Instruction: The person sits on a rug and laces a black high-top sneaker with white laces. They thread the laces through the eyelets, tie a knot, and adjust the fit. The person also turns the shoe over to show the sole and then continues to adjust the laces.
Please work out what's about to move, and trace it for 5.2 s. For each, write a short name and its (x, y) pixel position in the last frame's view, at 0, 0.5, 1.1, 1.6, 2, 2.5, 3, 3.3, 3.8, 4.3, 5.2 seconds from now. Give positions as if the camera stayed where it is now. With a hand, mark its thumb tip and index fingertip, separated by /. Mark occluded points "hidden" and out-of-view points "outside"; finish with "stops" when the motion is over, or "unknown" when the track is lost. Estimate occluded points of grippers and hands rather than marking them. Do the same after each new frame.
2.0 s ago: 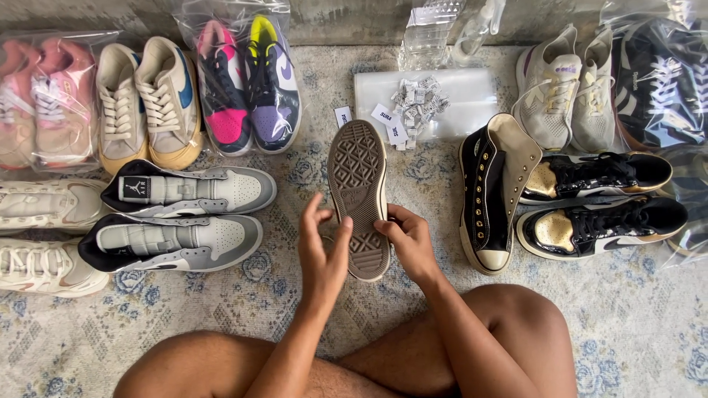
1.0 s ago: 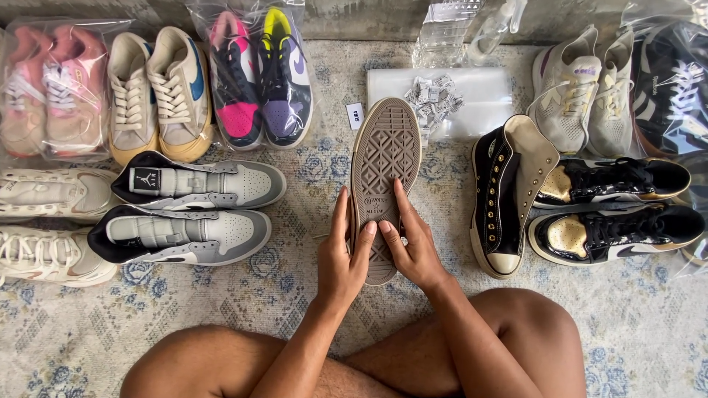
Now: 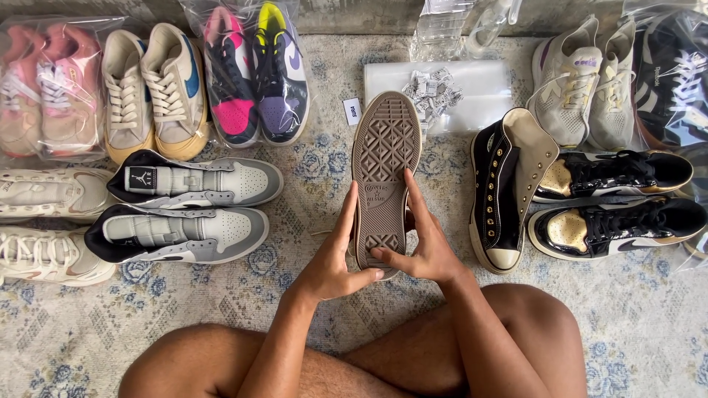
black high-top sneaker: (385, 182) (402, 182) (374, 217) (374, 218) (377, 178) (372, 185) (375, 208) (364, 216) (366, 264) (366, 264) (367, 235)
white shoelace: hidden hidden hidden hidden (377, 169) (372, 181) (376, 210) (367, 216) (371, 256) (376, 252) (365, 244)
left hand: (381, 274)/(356, 184) (402, 268)/(341, 177) (339, 220)/(348, 194) (362, 225)/(346, 194) (358, 230)/(350, 185) (391, 262)/(332, 175) (325, 195)/(336, 208) (365, 221)/(351, 213) (372, 274)/(359, 243) (366, 270)/(354, 246) (367, 240)/(350, 214)
right hand: (378, 252)/(408, 169) (386, 226)/(426, 170) (395, 222)/(402, 189) (392, 224)/(401, 194) (390, 221)/(403, 203) (384, 233)/(393, 214) (400, 210)/(404, 209) (374, 231)/(394, 199) (430, 220)/(464, 147) (444, 198)/(443, 194) (405, 231)/(432, 153)

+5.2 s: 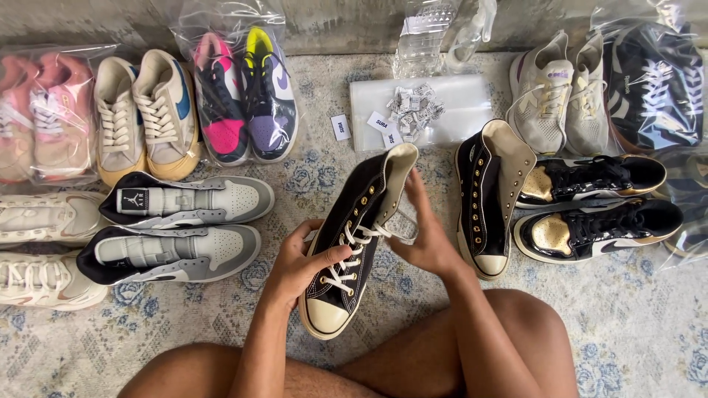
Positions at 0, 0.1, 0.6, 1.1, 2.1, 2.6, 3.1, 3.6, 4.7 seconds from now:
black high-top sneaker: (354, 243) (355, 242) (354, 240) (346, 230) (354, 227) (358, 229) (348, 231) (347, 230) (339, 231)
white shoelace: (352, 252) (353, 251) (353, 245) (355, 233) (365, 235) (363, 234) (364, 235) (354, 236) (389, 257)
left hand: (353, 248)/(337, 224) (352, 248)/(337, 226) (350, 245)/(336, 226) (345, 235)/(330, 224) (363, 235)/(341, 231) (380, 247)/(333, 212) (357, 238)/(333, 222) (352, 235)/(331, 220) (394, 273)/(397, 275)
right hand: (390, 237)/(412, 161) (382, 239)/(405, 171) (377, 246)/(391, 176) (386, 238)/(379, 210) (397, 241)/(411, 264) (399, 223)/(406, 251) (396, 239)/(412, 267) (393, 253)/(381, 274) (503, 200)/(493, 237)

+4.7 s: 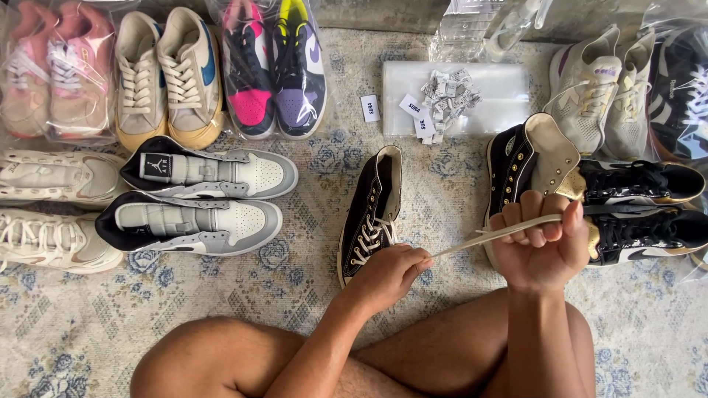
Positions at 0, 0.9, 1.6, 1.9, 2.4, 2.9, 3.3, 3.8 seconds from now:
white shoelace: (426, 252) (382, 237) (374, 236) (376, 235) (372, 242) (370, 242) (365, 241) (356, 242)
left hand: (423, 267)/(426, 269) (420, 283)/(421, 285) (412, 372)/(386, 368) (359, 381)/(368, 371) (309, 369)/(364, 360) (298, 370)/(356, 364) (261, 323)/(311, 311) (150, 351)/(222, 330)
right hand: (573, 205)/(556, 243) (396, 236)/(392, 233) (446, 204)/(451, 223) (444, 205)/(451, 219) (385, 234)/(378, 221) stops

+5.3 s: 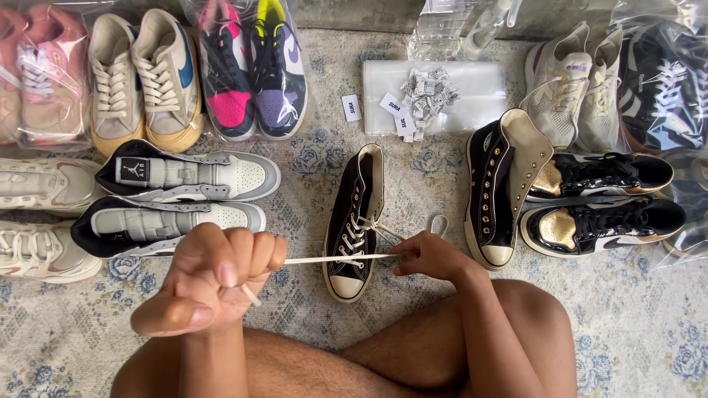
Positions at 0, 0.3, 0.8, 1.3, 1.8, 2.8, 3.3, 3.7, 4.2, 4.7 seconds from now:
white shoelace: (354, 250) (354, 250) (355, 244) (354, 240) (357, 240) (361, 232) stops
left hand: (201, 308)/(223, 281) (234, 297)/(239, 248) (276, 210)/(286, 157) (249, 184)/(267, 157) (336, 202)/(335, 190) (304, 213)/(317, 201) (274, 204)/(263, 183) (365, 232)/(368, 232) (378, 216)/(378, 214) (346, 194)/(347, 190)
right hand: (399, 276)/(390, 257) (399, 271)/(392, 255) (399, 278)/(400, 270) (403, 293)/(397, 279) (398, 252)/(389, 240) (389, 225)/(386, 225) (384, 229)/(381, 229) (380, 234)/(379, 235) (378, 216)/(394, 208) (389, 212)/(373, 204)

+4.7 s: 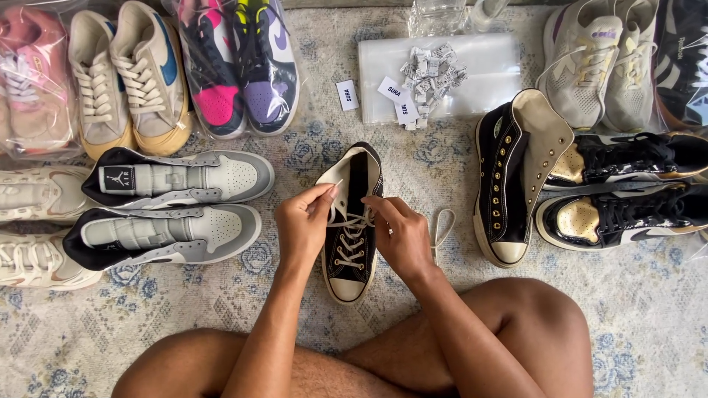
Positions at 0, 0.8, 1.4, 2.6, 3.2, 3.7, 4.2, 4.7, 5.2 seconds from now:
white shoelace: (352, 234) (350, 232) (348, 232) (353, 232) (361, 223) (359, 226) stops
left hand: (333, 191)/(335, 187) (328, 216)/(336, 210) (339, 211)/(341, 211) (339, 205)/(336, 209) (338, 203)/(334, 208) (330, 226)/(336, 211) (316, 189)/(314, 168) (318, 212)/(320, 187) (344, 223)/(340, 220)
right hand: (382, 209)/(363, 201) (361, 205)/(360, 213) (362, 205)/(356, 214) (380, 209)/(380, 205) (494, 163)/(482, 164) (410, 193)/(409, 192) (394, 221)/(393, 220) (394, 219)/(400, 219) (392, 214)/(392, 213)

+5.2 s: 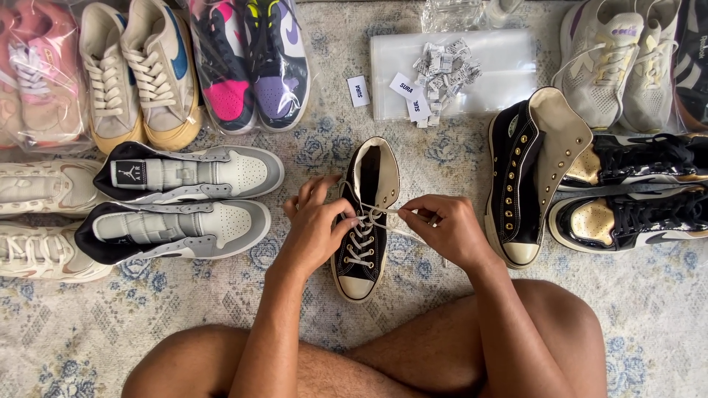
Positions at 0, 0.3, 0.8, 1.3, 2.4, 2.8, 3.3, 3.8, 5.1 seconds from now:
white shoelace: (368, 226) (368, 225) (370, 225) (367, 228) (369, 225) (368, 224) (369, 224) (367, 229) (365, 243)
left hand: (356, 221)/(353, 219) (351, 210)/(349, 210) (353, 211)/(351, 209) (354, 218)/(366, 170) (360, 214)/(346, 167) (355, 212)/(351, 177) (357, 211)/(353, 179) (359, 216)/(351, 184) (366, 198)/(338, 209)
right hand: (406, 214)/(406, 212) (417, 213)/(417, 215) (473, 177)/(468, 179) (389, 228)/(394, 221) (400, 213)/(398, 216) (401, 219)/(399, 221) (406, 221)/(405, 222) (407, 251)/(397, 251) (379, 236)/(379, 223)

